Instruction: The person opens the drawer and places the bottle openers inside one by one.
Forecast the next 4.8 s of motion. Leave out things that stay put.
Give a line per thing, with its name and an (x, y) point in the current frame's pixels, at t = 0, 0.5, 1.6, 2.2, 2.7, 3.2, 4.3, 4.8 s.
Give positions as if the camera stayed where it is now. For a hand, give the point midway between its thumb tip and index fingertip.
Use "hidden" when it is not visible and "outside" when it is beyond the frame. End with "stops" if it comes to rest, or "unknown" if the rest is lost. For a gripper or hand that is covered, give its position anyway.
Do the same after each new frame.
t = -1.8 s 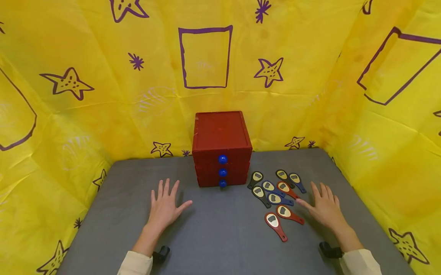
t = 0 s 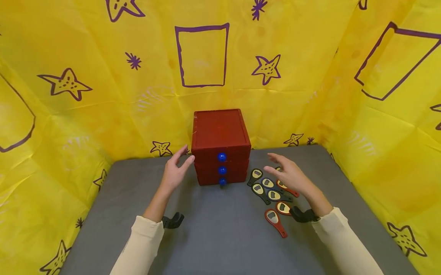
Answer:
red top drawer with blue knob: (221, 154) (221, 154) (221, 154) (222, 157) (224, 169) (225, 176) stops
left hand: (187, 151) (189, 142) stops
right hand: (265, 161) (246, 161) (217, 160) (218, 167) (220, 192) (221, 206) (279, 191) (296, 175)

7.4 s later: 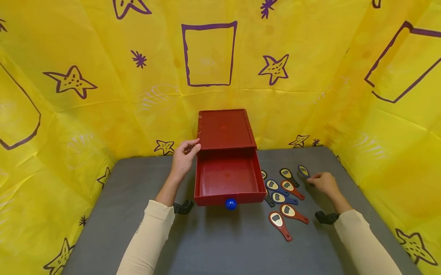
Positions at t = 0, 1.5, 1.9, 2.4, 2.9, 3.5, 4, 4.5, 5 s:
blue bottle opener: (305, 174) (294, 136) (278, 137) (248, 145) (221, 162) (215, 180) (214, 188) stops
right hand: (310, 183) (299, 146) (284, 148) (254, 155) (226, 171) (219, 186) (216, 189) (244, 163) (278, 155)

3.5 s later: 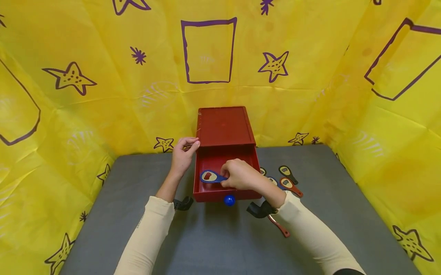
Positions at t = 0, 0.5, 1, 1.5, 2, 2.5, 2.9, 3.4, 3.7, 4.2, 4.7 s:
right hand: (218, 183) (216, 186) (243, 160) (277, 152) (286, 165) (292, 180) stops

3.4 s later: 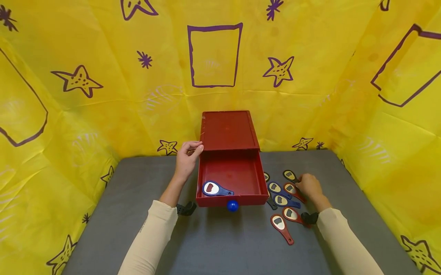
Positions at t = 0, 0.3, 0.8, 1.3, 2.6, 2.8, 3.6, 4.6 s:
black bottle opener: (292, 177) (292, 177) (293, 177) (293, 175) (283, 141) (279, 139) (256, 141) (222, 168)
right hand: (297, 186) (297, 186) (297, 186) (297, 184) (289, 150) (285, 148) (262, 151) (227, 176)

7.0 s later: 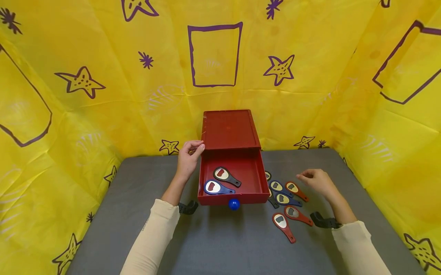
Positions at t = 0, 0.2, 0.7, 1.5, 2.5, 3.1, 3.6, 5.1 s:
red bottle opener: (296, 190) (296, 190) (295, 190) (296, 185) (274, 142) (249, 146) (237, 160) (241, 172)
right hand: (297, 179) (298, 188) (300, 199) (298, 193) (278, 151) (255, 154) (241, 169) (240, 171)

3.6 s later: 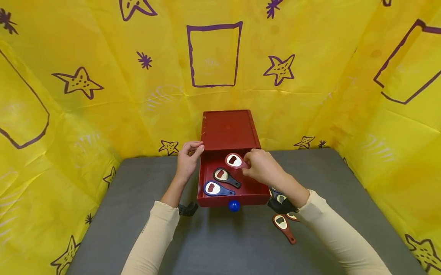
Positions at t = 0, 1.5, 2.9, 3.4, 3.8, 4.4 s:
red bottle opener: (237, 162) (242, 174) stops
right hand: (242, 170) (240, 172) (242, 227) (229, 218) (229, 213) (229, 199)

